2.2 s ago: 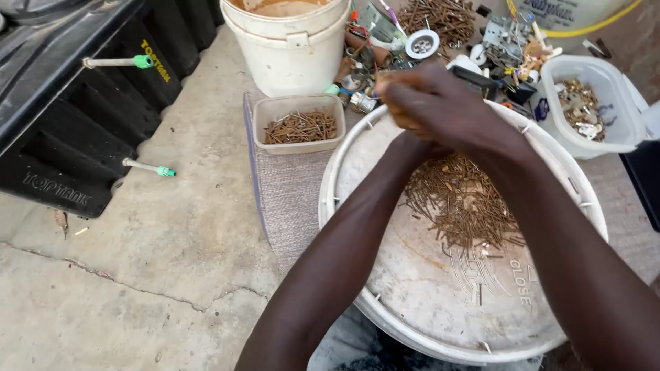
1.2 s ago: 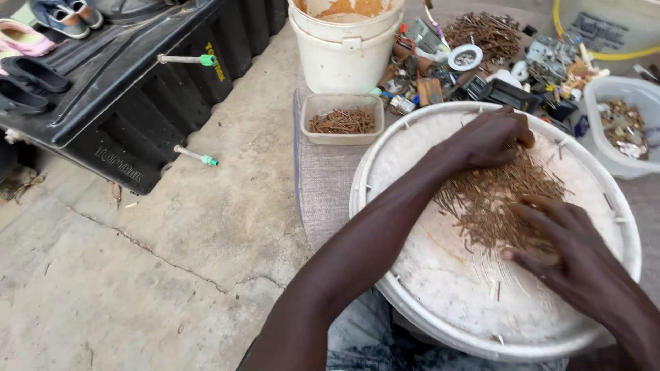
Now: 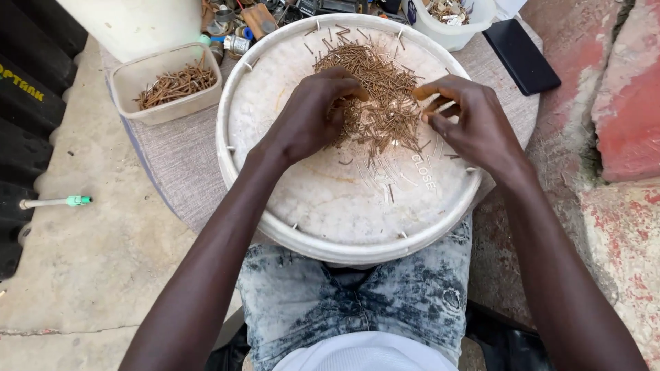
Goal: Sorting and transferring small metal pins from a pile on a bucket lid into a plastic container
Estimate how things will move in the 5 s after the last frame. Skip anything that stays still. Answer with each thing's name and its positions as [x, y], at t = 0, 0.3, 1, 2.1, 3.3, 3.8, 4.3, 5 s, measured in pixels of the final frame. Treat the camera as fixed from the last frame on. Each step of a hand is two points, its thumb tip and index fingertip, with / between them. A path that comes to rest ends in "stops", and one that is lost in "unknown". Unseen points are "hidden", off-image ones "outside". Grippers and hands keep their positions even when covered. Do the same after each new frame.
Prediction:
left hand: [328, 111]/[365, 101] [367, 99]/[386, 79] [386, 102]/[405, 75] [352, 69]/[376, 59] [347, 66]/[372, 62] [361, 86]/[377, 86] [364, 66]/[362, 70] [361, 85]/[363, 88]
right hand: [430, 119]/[417, 97] [397, 140]/[397, 109] [424, 131]/[425, 127] [401, 121]/[393, 99] [387, 118]/[388, 113] [389, 66]/[383, 73] [380, 97]/[376, 90] [407, 45]/[405, 62]

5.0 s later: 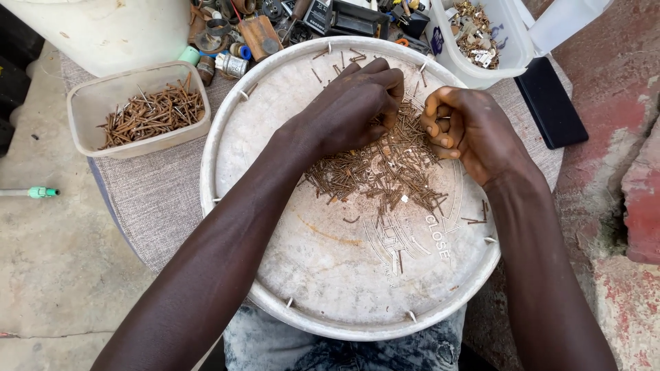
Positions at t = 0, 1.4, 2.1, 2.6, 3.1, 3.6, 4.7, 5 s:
left hand: [375, 127]/[377, 133] [417, 91]/[413, 100] [366, 82]/[387, 73] [357, 98]/[346, 65] [379, 74]/[380, 79] [340, 65]/[356, 60] [328, 40]/[355, 30] [332, 39]/[357, 32]
right hand: [435, 94]/[431, 114] [456, 102]/[464, 118] [385, 148]/[372, 143] [271, 89]/[243, 95] [196, 64]/[141, 69] [421, 84]/[411, 70] [348, 127]/[342, 99] [357, 123]/[346, 117]

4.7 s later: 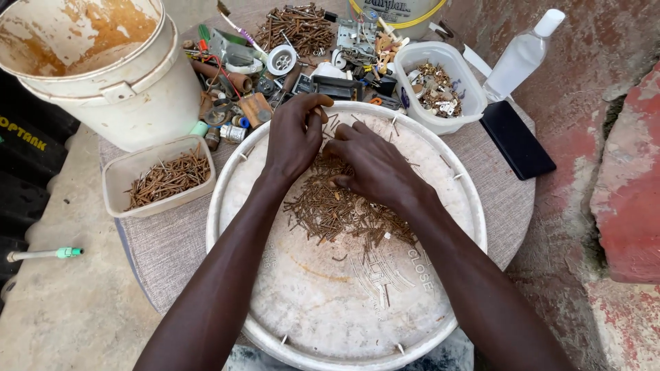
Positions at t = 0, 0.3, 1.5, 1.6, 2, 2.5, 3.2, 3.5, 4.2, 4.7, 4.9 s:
left hand: [311, 110]/[332, 100] [314, 109]/[334, 101] [314, 94]/[346, 61] [312, 89]/[348, 60] [317, 92]/[352, 62] [324, 98]/[363, 74] [307, 87]/[347, 59] [311, 89]/[347, 63] stops
right hand: [333, 177]/[327, 155] [342, 173]/[331, 169] [347, 125]/[337, 121] [344, 135]/[344, 126] [347, 106]/[342, 95] [337, 132]/[342, 130] [370, 100]/[370, 84] [336, 128]/[334, 116] [341, 131]/[332, 125] [338, 130]/[335, 127] [335, 137]/[323, 134]

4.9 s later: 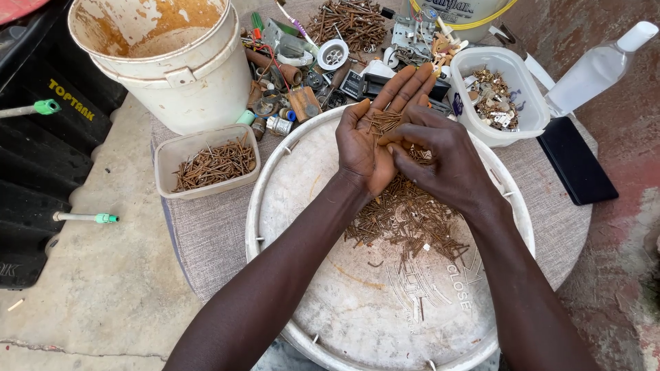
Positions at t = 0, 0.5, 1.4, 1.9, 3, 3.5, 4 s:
handful of small rusty pins: [385, 123] [381, 124] hidden hidden [366, 116] [368, 118] [370, 122]
left hand: [371, 98]/[412, 69] [372, 100]/[412, 73] [352, 98]/[382, 79] [335, 86]/[368, 60] [350, 88]/[385, 50] [351, 87]/[386, 50] [362, 94]/[396, 61]
right hand: [392, 146]/[380, 142] [379, 149]/[377, 141] [299, 114]/[299, 113] [298, 99]/[280, 98] [384, 133]/[380, 119] [383, 135]/[379, 132] [385, 140]/[362, 124]

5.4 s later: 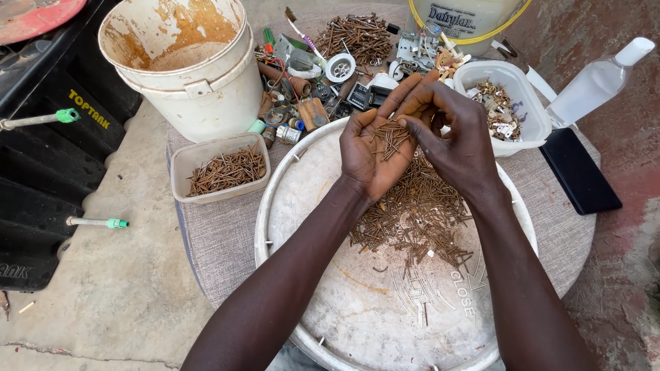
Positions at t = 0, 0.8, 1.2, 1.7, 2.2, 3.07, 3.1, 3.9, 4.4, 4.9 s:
handful of small rusty pins: [390, 136] [325, 121] hidden hidden hidden hidden hidden hidden hidden hidden
left hand: [375, 110]/[414, 77] [307, 78]/[336, 44] outside/[192, 24] [218, 4]/outside [281, 81]/[291, 48] [419, 173]/[428, 148] [420, 173]/[428, 150] [418, 131]/[440, 119] [395, 101]/[431, 104] [367, 94]/[428, 92]
right hand: [400, 115]/[403, 110] [437, 87]/[449, 97] [412, 109]/[422, 109] [249, 166]/[247, 157] [473, 207]/[472, 171] [452, 171]/[445, 141] [455, 167]/[446, 138] [441, 201]/[429, 181] [407, 205]/[406, 185] [431, 176]/[428, 165]

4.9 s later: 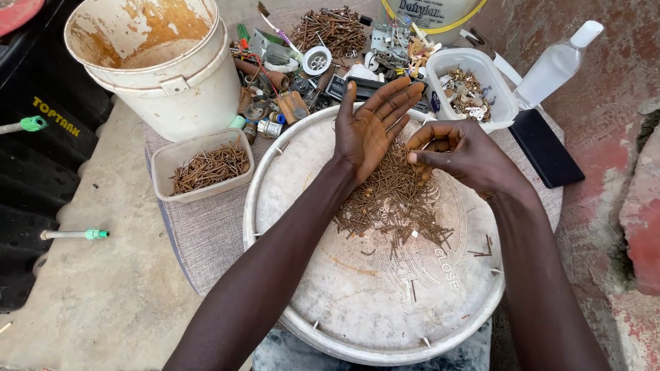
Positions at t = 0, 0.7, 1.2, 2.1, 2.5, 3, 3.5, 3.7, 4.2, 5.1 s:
handful of small rusty pins: hidden [367, 125] [373, 118] [376, 129] [380, 118] [379, 116] [374, 125] stops
left hand: [346, 82]/[405, 78] [351, 89]/[383, 62] [356, 92]/[390, 64] [363, 95]/[394, 73] [358, 94]/[395, 71] [363, 86]/[399, 67] [364, 85]/[402, 65] [366, 87]/[403, 70] [364, 86]/[403, 70] [358, 91]/[393, 76]
right hand: [413, 157]/[409, 148] [379, 125]/[372, 111] [387, 97]/[382, 88] [377, 109]/[368, 105] [388, 87]/[382, 85] [394, 95]/[389, 83] [382, 117]/[377, 100] [380, 120]/[373, 110] [381, 110]/[376, 104] [387, 103]/[391, 99]

